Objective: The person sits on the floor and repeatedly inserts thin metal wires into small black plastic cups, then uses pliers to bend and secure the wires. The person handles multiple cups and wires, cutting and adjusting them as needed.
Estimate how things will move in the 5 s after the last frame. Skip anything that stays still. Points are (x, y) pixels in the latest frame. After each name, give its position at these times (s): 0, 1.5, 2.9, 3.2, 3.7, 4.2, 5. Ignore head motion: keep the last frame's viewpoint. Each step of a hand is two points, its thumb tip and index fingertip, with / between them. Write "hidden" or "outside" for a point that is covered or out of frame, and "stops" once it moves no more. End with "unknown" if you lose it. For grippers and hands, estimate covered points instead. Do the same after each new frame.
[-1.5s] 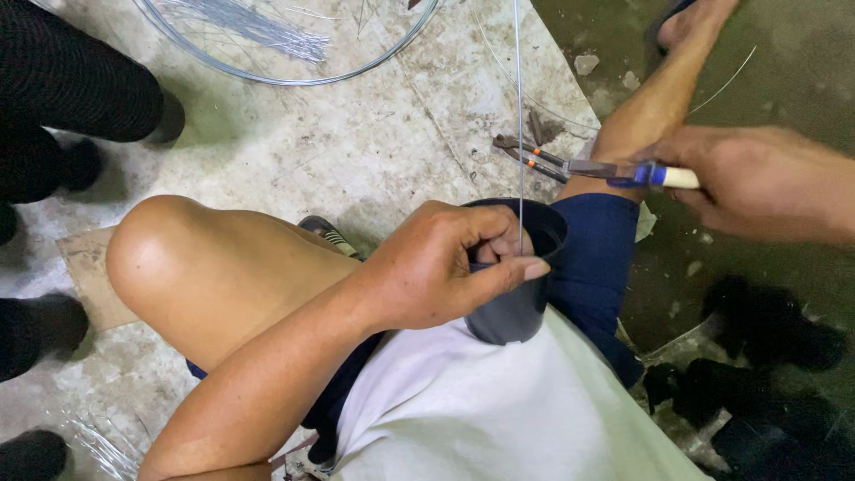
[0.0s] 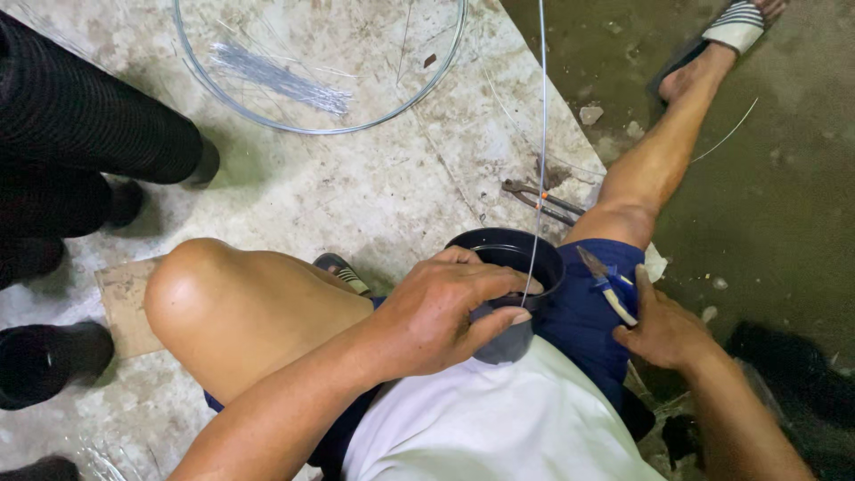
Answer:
black plastic cup: (504, 291) (501, 398) (413, 254) (425, 231) (416, 242) (468, 300) (476, 291)
long curved metal wire: (544, 107) (606, 56) outside (493, 12) outside outside outside
left hand: (522, 324)/(534, 292) outside/(358, 450) (356, 168)/(382, 191) (352, 158)/(382, 189) (325, 160)/(362, 208) (409, 214)/(413, 253) (456, 238)/(445, 200)
right hand: (616, 335)/(646, 268) (681, 63)/(753, 52) (660, 151)/(657, 137) (644, 151)/(643, 135) (639, 186)/(645, 168) (611, 199)/(632, 162) (530, 206)/(566, 156)

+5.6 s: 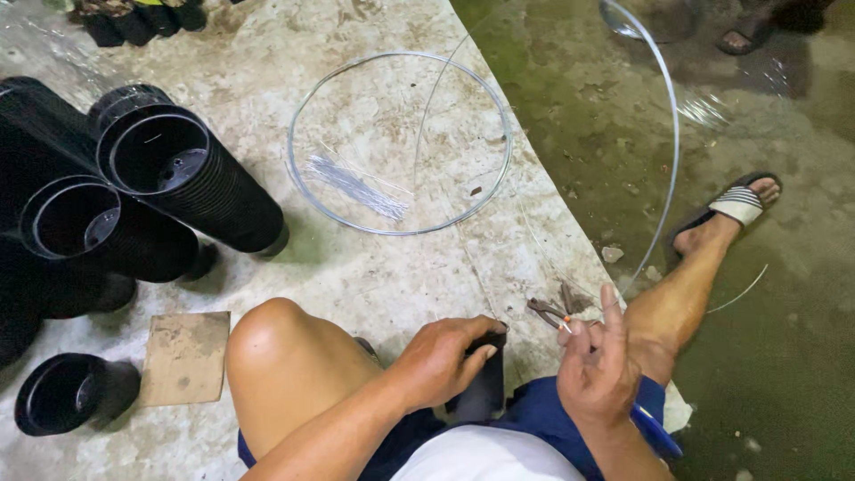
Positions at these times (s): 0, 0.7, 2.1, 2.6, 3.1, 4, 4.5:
long curved metal wire: (661, 64) (673, 200) (541, 244) (553, 249) (547, 250) (553, 252) (539, 251)
left hand: (494, 354)/(502, 334) (495, 371)/(507, 353) stops
right hand: (577, 326)/(611, 288) (600, 348)/(631, 311) (524, 353)/(536, 310) (531, 353)/(546, 312) (525, 353)/(540, 308) (525, 357)/(541, 313) (524, 355)/(535, 310)

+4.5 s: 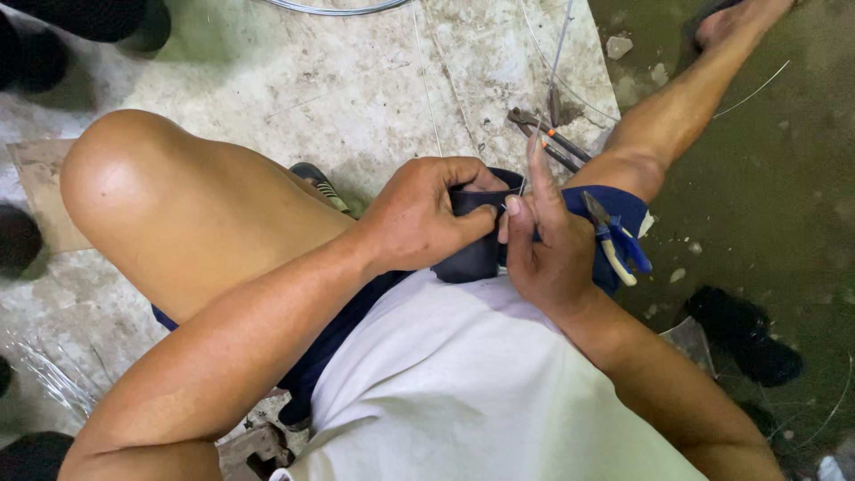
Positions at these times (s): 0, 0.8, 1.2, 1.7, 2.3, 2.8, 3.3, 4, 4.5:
black plastic cup: (473, 238) (491, 238) (484, 242) (473, 262) (469, 267) (468, 268) (471, 266) (480, 246) (487, 233)
long curved metal wire: (562, 40) (580, 41) (561, 43) (615, 1) (583, 90) (569, 76) (583, 59) (583, 10) (734, 53)
left hand: (494, 212)/(498, 197) (522, 205)/(522, 195) (521, 203)/(509, 195) (523, 217)/(518, 194) (533, 206)/(534, 182) (533, 203)/(538, 167) (523, 202)/(527, 167) (511, 205)/(484, 205) (513, 220)/(492, 211)
right hand: (518, 199)/(541, 138) (506, 222)/(534, 146) (500, 224)/(515, 209) (515, 229)/(505, 204) (547, 209)/(534, 205) (552, 204)/(537, 204) (538, 203)/(527, 189) (501, 206)/(504, 182) (521, 219)/(521, 175)

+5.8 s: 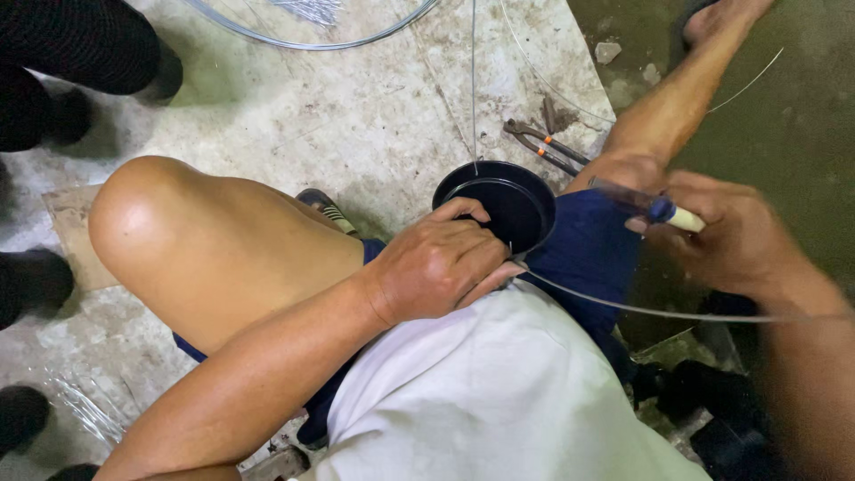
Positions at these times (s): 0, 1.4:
long curved metal wire: (695, 317) (707, 397)
pliers with blue and white handles: (652, 207) (585, 225)
right hand: (640, 237)/(637, 220) (646, 228)/(616, 205)

